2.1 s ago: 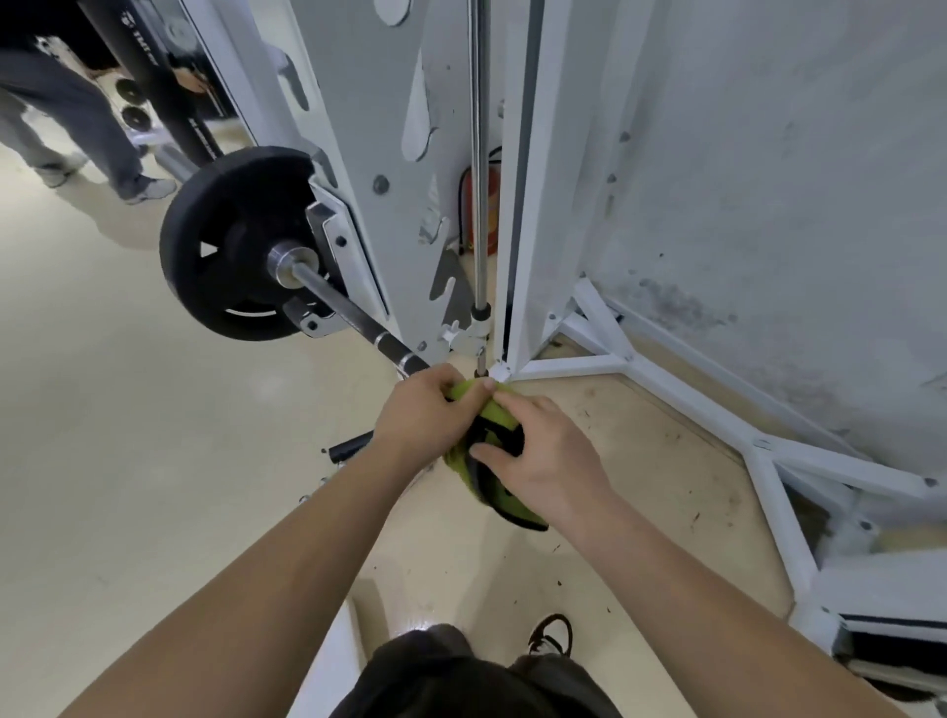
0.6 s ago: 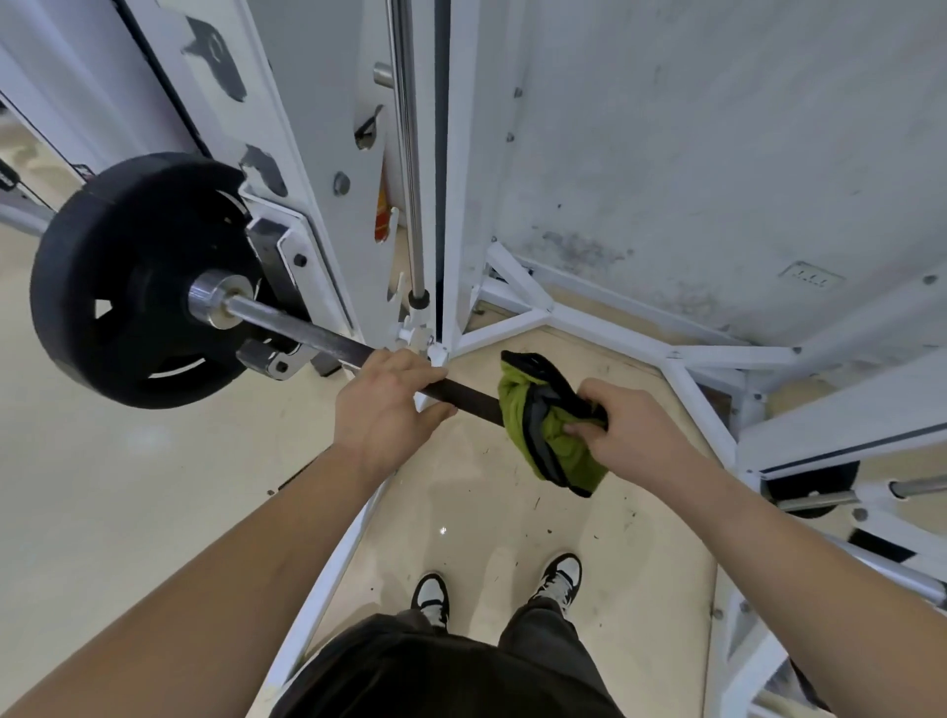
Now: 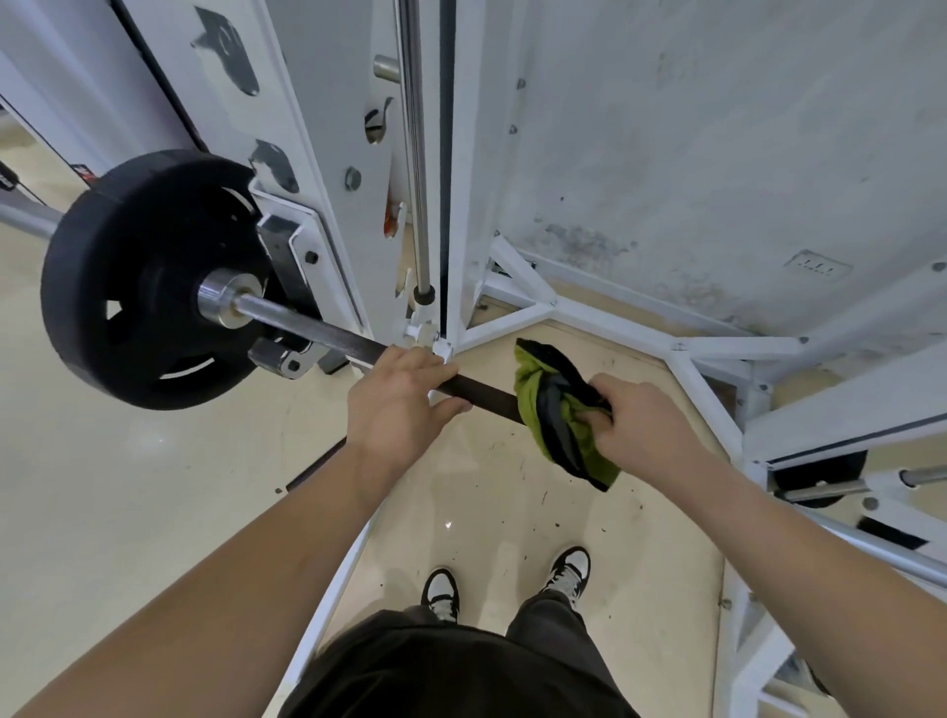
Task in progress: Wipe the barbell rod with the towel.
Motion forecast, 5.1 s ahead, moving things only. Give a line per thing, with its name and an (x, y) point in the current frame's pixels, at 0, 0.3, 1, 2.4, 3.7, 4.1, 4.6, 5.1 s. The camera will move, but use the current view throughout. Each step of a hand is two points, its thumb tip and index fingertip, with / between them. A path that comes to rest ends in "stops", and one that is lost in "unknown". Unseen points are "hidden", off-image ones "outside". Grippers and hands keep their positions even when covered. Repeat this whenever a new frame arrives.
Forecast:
green towel with black trim: (562, 415) (481, 384) (456, 370) (441, 401) (486, 437) (467, 417) (395, 349) (466, 366)
left hand: (464, 402)/(453, 375) (458, 391)/(449, 381) (441, 407)/(438, 310) (434, 383)/(439, 391) (461, 433)/(467, 418) (442, 411)/(445, 401) (379, 344)/(383, 341) (430, 362)/(447, 339)
right hand: (589, 410)/(597, 414) (512, 381)/(514, 386) (475, 371)/(477, 375) (536, 395)/(523, 380) (540, 366)/(526, 355) (489, 365)/(480, 366) (492, 339)/(508, 375) (528, 346)/(515, 356)

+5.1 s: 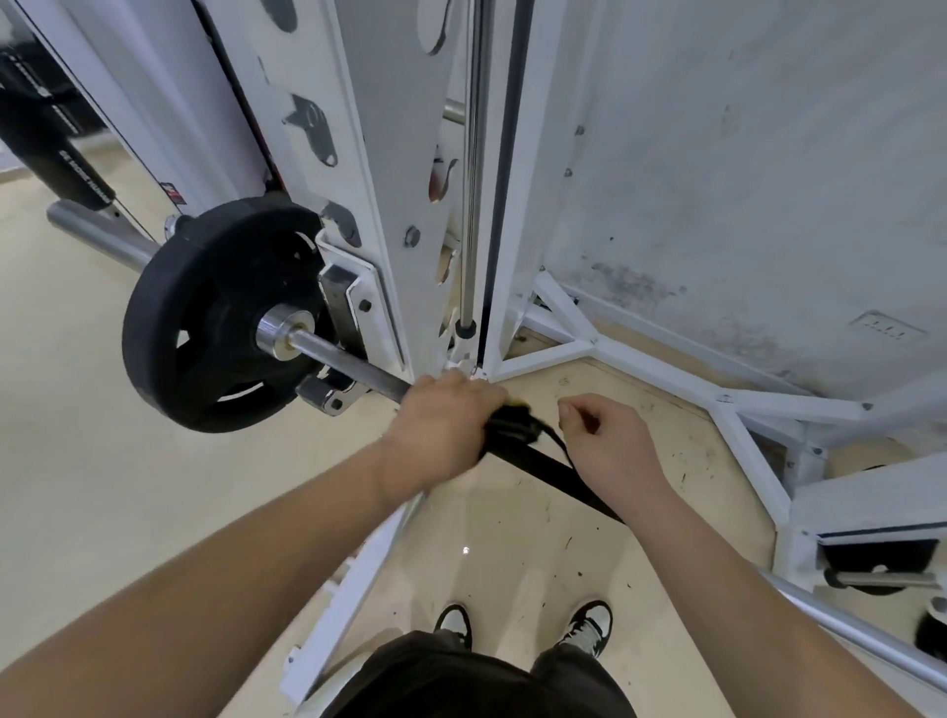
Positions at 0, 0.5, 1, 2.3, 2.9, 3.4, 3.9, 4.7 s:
green towel with black trim: (503, 422) (545, 404) (387, 352) (307, 321) (317, 341) (383, 364) (469, 423) (438, 380)
left hand: (467, 415)/(486, 393) (509, 423)/(517, 395) (367, 400)/(375, 369) (291, 353)/(292, 324) (290, 356)/(289, 324) (396, 402)/(407, 372) (454, 445)/(471, 409) (406, 377)/(422, 360)
right hand: (569, 410)/(554, 418) (627, 428)/(611, 433) (504, 408)/(497, 421) (401, 394)/(418, 402) (408, 398)/(421, 409) (455, 397)/(448, 406) (503, 392)/(483, 394) (548, 405)/(530, 406)

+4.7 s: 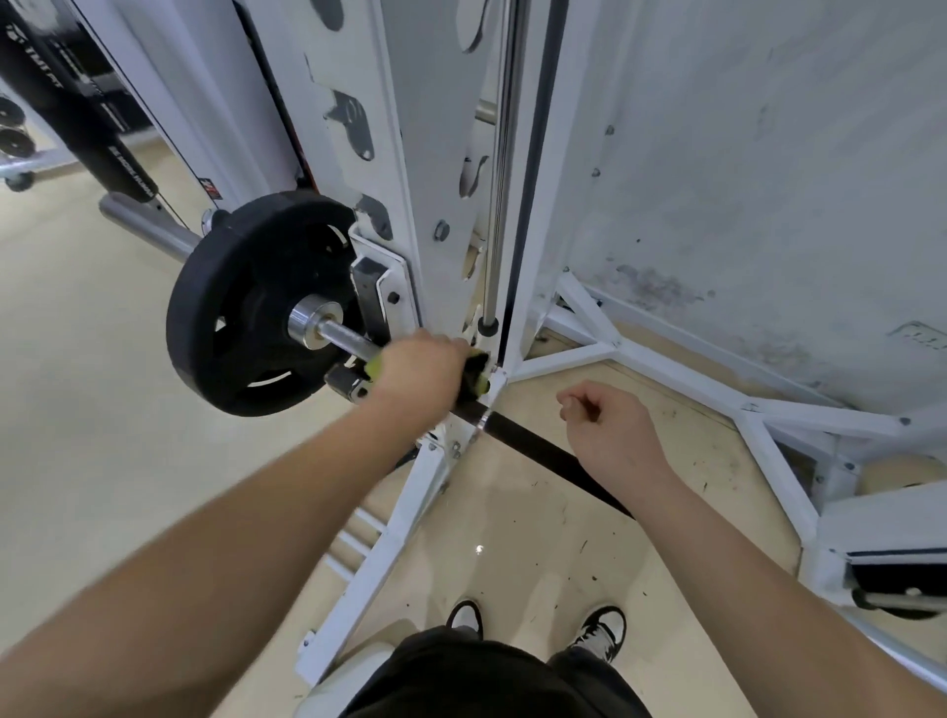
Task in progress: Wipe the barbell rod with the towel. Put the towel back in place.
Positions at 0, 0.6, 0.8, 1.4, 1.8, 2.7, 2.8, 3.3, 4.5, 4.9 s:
green towel with black trim: (462, 373) (432, 408) (475, 460) (493, 458) (657, 620) outside outside outside outside outside
left hand: (431, 368)/(447, 353) (411, 410)/(411, 402) (449, 444)/(459, 433) (486, 466)/(485, 436) (638, 621)/(671, 609) outside outside outside outside outside
right hand: (571, 401)/(553, 402) (498, 407)/(487, 416) (515, 425)/(502, 433) (640, 530)/(631, 551) (753, 648)/(747, 675) outside outside outside outside outside

